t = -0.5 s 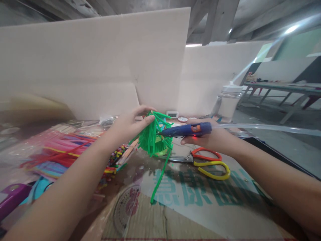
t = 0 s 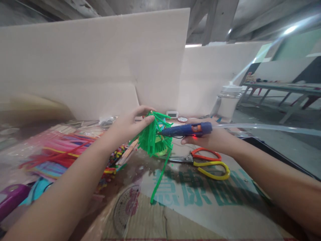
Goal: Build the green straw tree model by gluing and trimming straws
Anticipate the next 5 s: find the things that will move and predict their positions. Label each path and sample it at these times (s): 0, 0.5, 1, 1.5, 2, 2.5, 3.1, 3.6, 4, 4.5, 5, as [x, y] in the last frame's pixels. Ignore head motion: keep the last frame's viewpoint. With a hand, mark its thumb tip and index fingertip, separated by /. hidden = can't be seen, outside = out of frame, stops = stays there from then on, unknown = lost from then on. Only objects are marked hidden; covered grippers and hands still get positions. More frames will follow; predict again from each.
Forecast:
blue hot glue gun: [188, 131] [188, 130] [189, 127] [189, 127] [188, 130] [189, 126] [191, 126] [189, 129] [192, 125] [192, 123] [193, 121]
right hand: [180, 143]/[173, 126] [178, 141]/[179, 133] [180, 139]/[178, 131] [181, 141]/[175, 127] [180, 142]/[174, 127] [182, 140]/[178, 131] [182, 139]/[178, 130] [181, 143]/[178, 132] [181, 138]/[183, 132] [181, 135]/[183, 130] [181, 132]/[189, 131]

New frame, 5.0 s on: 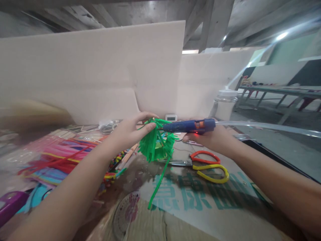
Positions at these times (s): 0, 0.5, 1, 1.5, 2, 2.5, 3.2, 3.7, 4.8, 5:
blue hot glue gun: [190, 126] [191, 127] [189, 130] [188, 131] [189, 131] [190, 127] [187, 135] stops
right hand: [179, 137]/[187, 135] [180, 138]/[184, 135] [180, 141]/[182, 134] [179, 143]/[175, 132] [179, 142]/[179, 134] [179, 139]/[185, 134] [179, 147]/[175, 135] [176, 147]/[179, 140] [177, 148]/[181, 141] [178, 148]/[182, 141]

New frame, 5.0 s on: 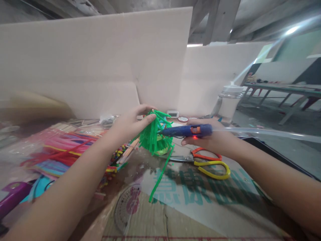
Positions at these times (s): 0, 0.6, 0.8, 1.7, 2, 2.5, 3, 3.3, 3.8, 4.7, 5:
blue hot glue gun: [188, 131] [189, 129] [189, 128] [194, 123] [196, 120] [192, 128] [191, 128] [191, 128] [190, 132] [189, 111] [183, 119]
right hand: [180, 143]/[185, 136] [180, 140]/[180, 131] [180, 139]/[178, 127] [183, 134]/[190, 131] [183, 130]/[190, 129] [184, 139]/[181, 130] [183, 140]/[180, 128] [182, 141]/[177, 127] [183, 144]/[180, 134] [187, 118]/[190, 118] [184, 123]/[185, 122]

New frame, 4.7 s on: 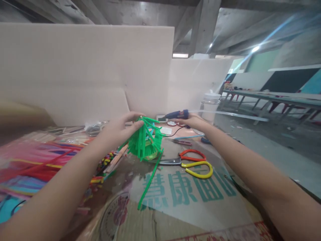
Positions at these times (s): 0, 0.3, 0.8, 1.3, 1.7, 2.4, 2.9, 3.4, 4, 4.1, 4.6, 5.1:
green straw tree model: [146, 139] [145, 137] [148, 134] [149, 134] [146, 131] [148, 132] [147, 133] [147, 133] [147, 133] [148, 133] [151, 134] [151, 134]
blue hot glue gun: [176, 116] [172, 123] stops
long green straw: [150, 181] [150, 181] [150, 181] [167, 182] [178, 136] [163, 157] [159, 159] [160, 157] stops
left hand: [144, 122]/[145, 118] [143, 120]/[145, 117] [146, 117]/[147, 115] [145, 117]/[146, 115] [147, 114]/[149, 111] [148, 115]/[149, 111] [146, 118]/[148, 114] [146, 118]/[147, 115] [144, 120]/[148, 116] [146, 121]/[148, 116] [152, 126]/[150, 115] [151, 125]/[150, 115]
right hand: [175, 122]/[177, 122] [172, 127]/[173, 126] [182, 145]/[180, 146] [165, 171]/[160, 172] [177, 138]/[177, 134] [158, 148]/[160, 156] [155, 146]/[157, 153] [155, 147]/[158, 152] [154, 145]/[156, 151] stops

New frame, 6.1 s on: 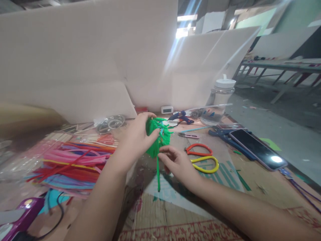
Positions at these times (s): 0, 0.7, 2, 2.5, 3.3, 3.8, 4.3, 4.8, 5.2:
green straw tree model: [157, 137] [156, 137] [157, 137] [158, 137] [159, 139] [160, 138] [162, 138] stops
left hand: [156, 128]/[156, 117] [153, 127]/[154, 117] [155, 131]/[156, 116] [156, 127]/[157, 117] [159, 133]/[162, 119] [159, 133]/[163, 119] [161, 133]/[162, 118] [161, 132]/[164, 120] [162, 132]/[166, 121]
right hand: [158, 155]/[158, 153] [156, 154]/[157, 151] [158, 154]/[158, 147] [158, 156]/[160, 151] [170, 139]/[169, 143] [184, 127]/[182, 128] [188, 133]/[186, 133] [165, 133]/[162, 137] [164, 137]/[161, 139]

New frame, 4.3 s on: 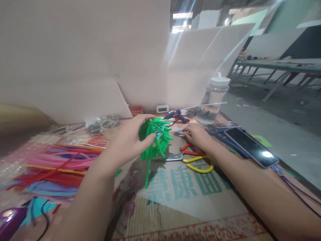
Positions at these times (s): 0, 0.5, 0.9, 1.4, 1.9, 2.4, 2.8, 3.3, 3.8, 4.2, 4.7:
green straw tree model: [155, 139] [155, 139] [157, 139] [156, 139] [156, 139] [154, 139] [151, 134] [151, 140] [151, 140] [151, 140] [152, 136]
long green straw: [149, 161] [150, 161] [149, 161] [149, 163] [148, 162] [148, 162] [149, 151] stops
left hand: [154, 133]/[156, 117] [154, 133]/[158, 120] [155, 133]/[159, 121] [153, 132]/[160, 120] [154, 134]/[160, 119] [153, 135]/[156, 115] [138, 116]/[136, 118] [135, 135]/[133, 142] [139, 149]/[139, 147] [142, 150]/[139, 143] [148, 133]/[146, 114]
right hand: [183, 132]/[181, 132] [159, 133]/[156, 137] [157, 138]/[155, 140] [157, 138]/[155, 141] [157, 138]/[154, 141] [158, 135]/[157, 138] [171, 129]/[170, 127] [185, 139]/[182, 139] [188, 137]/[185, 132] [186, 131]/[183, 130] [152, 145]/[149, 147]

